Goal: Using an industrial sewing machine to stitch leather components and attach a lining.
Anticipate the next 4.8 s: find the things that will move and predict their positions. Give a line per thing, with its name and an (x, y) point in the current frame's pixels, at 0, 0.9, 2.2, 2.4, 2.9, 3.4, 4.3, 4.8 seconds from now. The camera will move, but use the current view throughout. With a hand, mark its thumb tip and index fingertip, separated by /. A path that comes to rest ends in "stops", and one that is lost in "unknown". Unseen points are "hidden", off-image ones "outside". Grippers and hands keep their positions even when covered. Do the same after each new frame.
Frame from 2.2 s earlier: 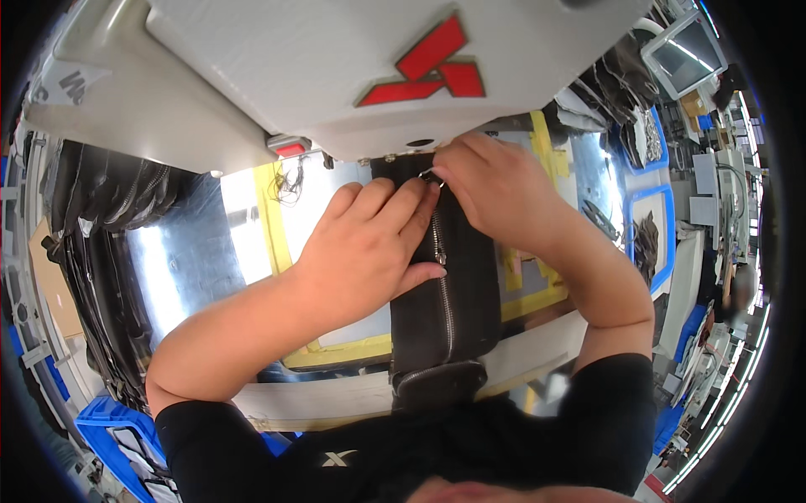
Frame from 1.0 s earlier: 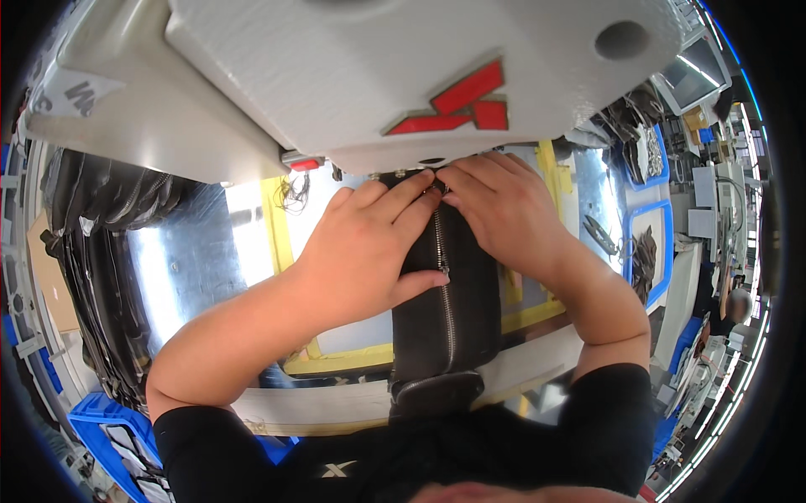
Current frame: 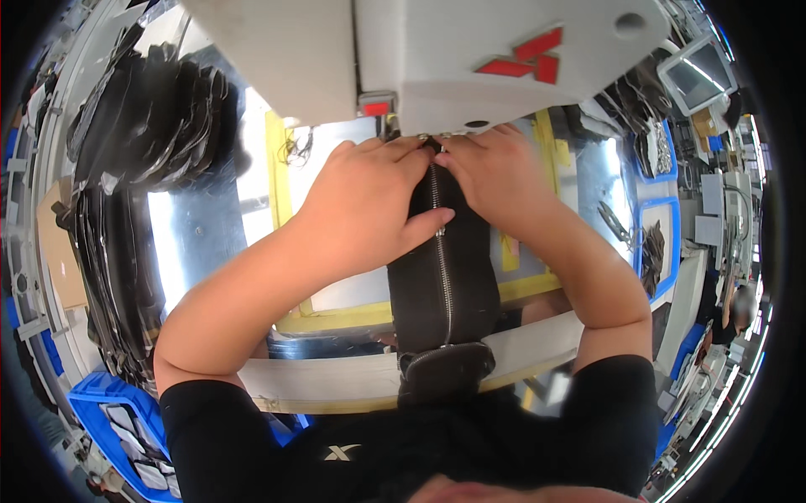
dark brown zippered bag panel: (441, 249) (440, 248) (438, 235) (438, 233) (437, 233) (434, 231) (422, 252) (439, 259)
brown end piece with white lining: hidden hidden hidden hidden hidden hidden (640, 128) (683, 126)
left hand: (433, 213)/(425, 155) (434, 229)/(418, 157) (439, 269)/(419, 149) (441, 264)/(417, 150) (437, 263)/(418, 148) (433, 264)/(414, 144) (404, 269)/(397, 140) (431, 266)/(423, 151)
right hand: (443, 161)/(440, 141) (449, 169)/(445, 148) (432, 239)/(448, 147) (433, 237)/(448, 149) (430, 238)/(447, 148) (433, 226)/(451, 154) (648, 136)/(647, 116) (712, 143)/(709, 123)

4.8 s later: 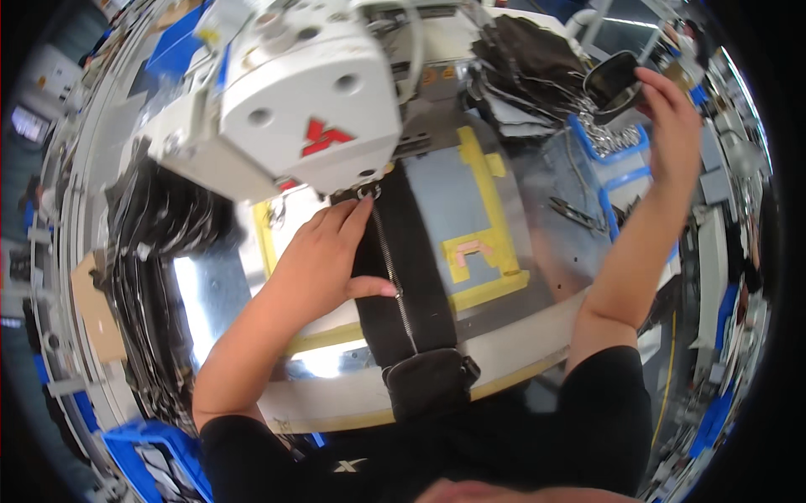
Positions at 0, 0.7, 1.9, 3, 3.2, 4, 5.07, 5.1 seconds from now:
brown end piece with white lining: (612, 86) (389, 285) (382, 287) (382, 289) (380, 269) (369, 247) (378, 238) (379, 238)
left hand: (391, 291)/(365, 200) (370, 256)/(363, 217) (364, 251)/(365, 240) (365, 246)/(363, 240) (350, 221)/(344, 221) (334, 199)/(327, 180) stops
right hand: (647, 86)/(637, 67) (409, 240)/(419, 232) (386, 244)/(380, 234) (386, 236)/(387, 234) (384, 213)/(387, 212) (375, 175)/(384, 174) (379, 174)/(390, 169) (381, 173)/(392, 168)

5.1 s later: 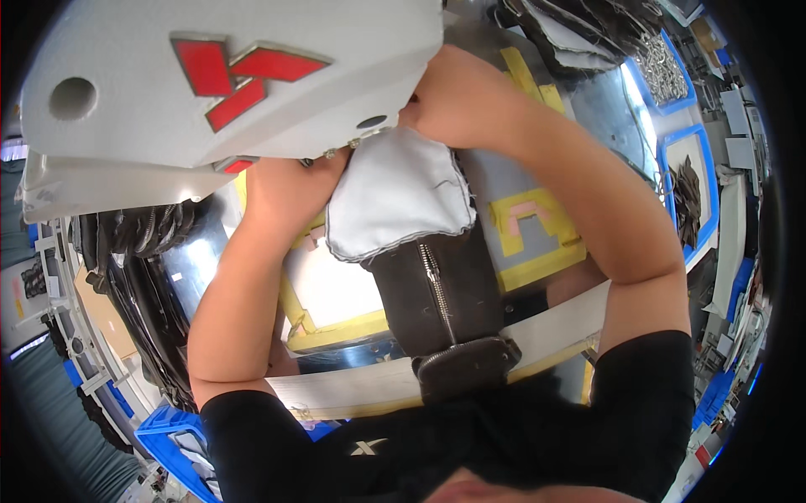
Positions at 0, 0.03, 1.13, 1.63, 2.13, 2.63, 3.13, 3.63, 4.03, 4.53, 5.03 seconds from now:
dark brown zippered bag panel: (428, 259) (428, 259) (428, 259) (428, 259) (428, 259) (433, 259) (436, 259) (420, 266) stops
brown end piece with white lining: (398, 192) (400, 192) (400, 183) (399, 188) (409, 187) (406, 173) (407, 170) (382, 173) (380, 173) (376, 172) (371, 175)
left hand: (339, 144)/(332, 122) (341, 144)/(333, 121) (345, 141)/(335, 120) (327, 150)/(321, 128) (345, 249)/(361, 176) (371, 247)/(411, 187) (393, 258)/(428, 186) (386, 264)/(393, 210) (384, 265)/(386, 216) (385, 262)/(378, 228) (382, 270)/(373, 234)
right hand: (395, 109)/(409, 101) (397, 108)/(412, 101) (408, 106)/(423, 102) (407, 106)/(420, 104) (419, 111)/(424, 108) (417, 107)/(424, 105) (417, 104)/(424, 100) (396, 109)/(386, 99) (406, 110)/(404, 99) (407, 111)/(398, 95) (403, 108)/(395, 98)

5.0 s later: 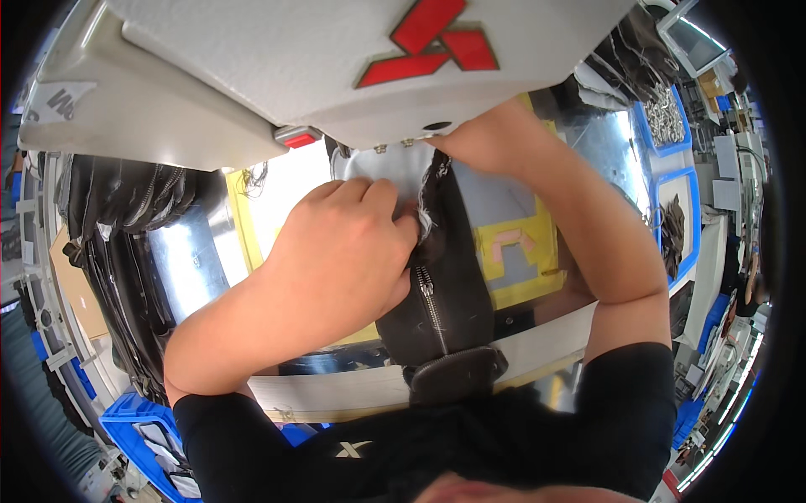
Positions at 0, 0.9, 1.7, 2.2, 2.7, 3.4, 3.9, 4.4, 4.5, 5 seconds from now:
dark brown zippered bag panel: (424, 278) (444, 268) (468, 340) (520, 265) (711, 325) (702, 377) hidden hidden hidden hidden
brown end piece with white lining: (390, 177) (422, 178) (482, 256) (625, 251) hidden hidden hidden hidden hidden hidden
brown zippered panel with plaid ends: hidden hidden hidden hidden hidden hidden hidden (101, 340) (97, 296) (115, 295)
left hand: (391, 274)/(387, 236) (420, 251)/(436, 218) (432, 320)/(458, 326) (445, 317)/(450, 302) (440, 267)/(463, 244) (409, 214)/(431, 181) (443, 286)/(474, 259) (83, 235)/(74, 236) (76, 244)/(75, 249) (110, 284)/(106, 292)
right hand: (429, 117)/(421, 106) (445, 120)/(454, 117) (511, 237)/(513, 204) (604, 244)/(627, 215) unknown

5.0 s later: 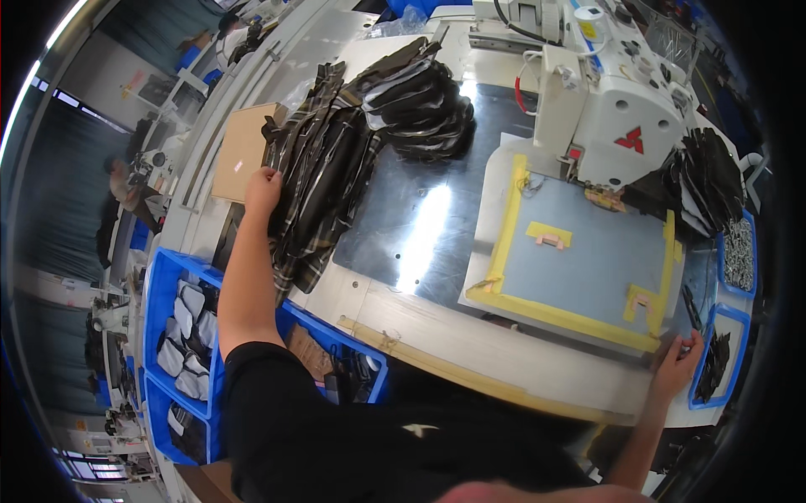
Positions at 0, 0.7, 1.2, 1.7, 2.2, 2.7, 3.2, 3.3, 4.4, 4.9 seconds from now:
brown zippered panel with plaid ends: (280, 182) (298, 183) (618, 195) (577, 249) (565, 257) (583, 285) (573, 301) (573, 305) (570, 308) (567, 318)
left hand: (284, 172)/(272, 175) (273, 176)/(289, 159) (593, 162)/(610, 131) (586, 231)/(594, 207) (574, 238)/(583, 209) (585, 287)/(586, 269) (579, 301)/(583, 280) (577, 307)/(586, 285) (559, 299)/(586, 297) (555, 308)/(579, 309)
right hand: (682, 338)/(693, 330) (679, 336)/(691, 327) (540, 346)/(556, 286) (571, 329)/(561, 302) (564, 314)/(560, 301) (629, 245)/(609, 225) (608, 262)/(596, 227) (609, 276)/(597, 231) (608, 272)/(601, 242) (600, 293)/(602, 244)

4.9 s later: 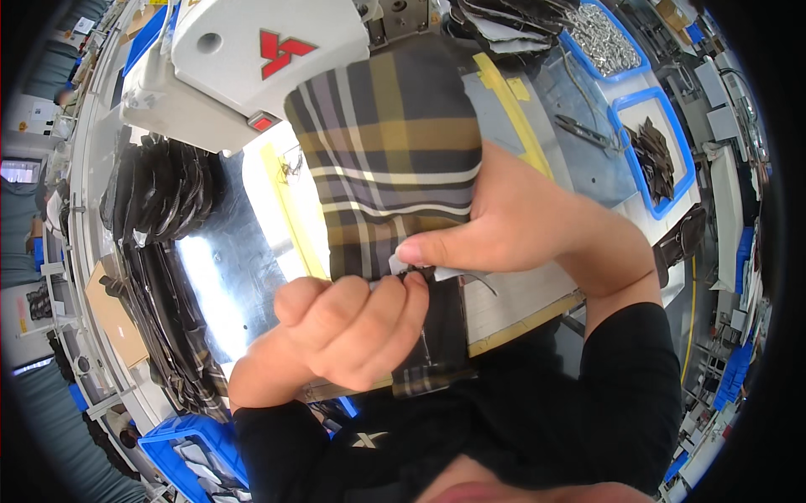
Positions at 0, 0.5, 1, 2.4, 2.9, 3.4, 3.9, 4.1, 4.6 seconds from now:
brown zippered panel with plaid ends: (416, 283) (416, 289) (395, 277) (392, 313) (394, 334) (401, 348) (402, 314) (409, 327) (402, 317)
left hand: (385, 293)/(408, 280) (392, 296)/(406, 307) (372, 280)/(381, 295) (343, 355)/(304, 277) (353, 324)/(365, 317) (373, 340)/(371, 337) (401, 360)/(386, 316) (406, 339)/(399, 304) (389, 333)/(389, 298)
right hand: (411, 255)/(375, 190) (403, 271)/(369, 194) (437, 241)/(410, 221) (437, 301)/(420, 294) (431, 314)/(422, 316) (438, 327)/(431, 334) (442, 306)/(432, 298) (439, 309)/(428, 313) (433, 297)/(426, 303)

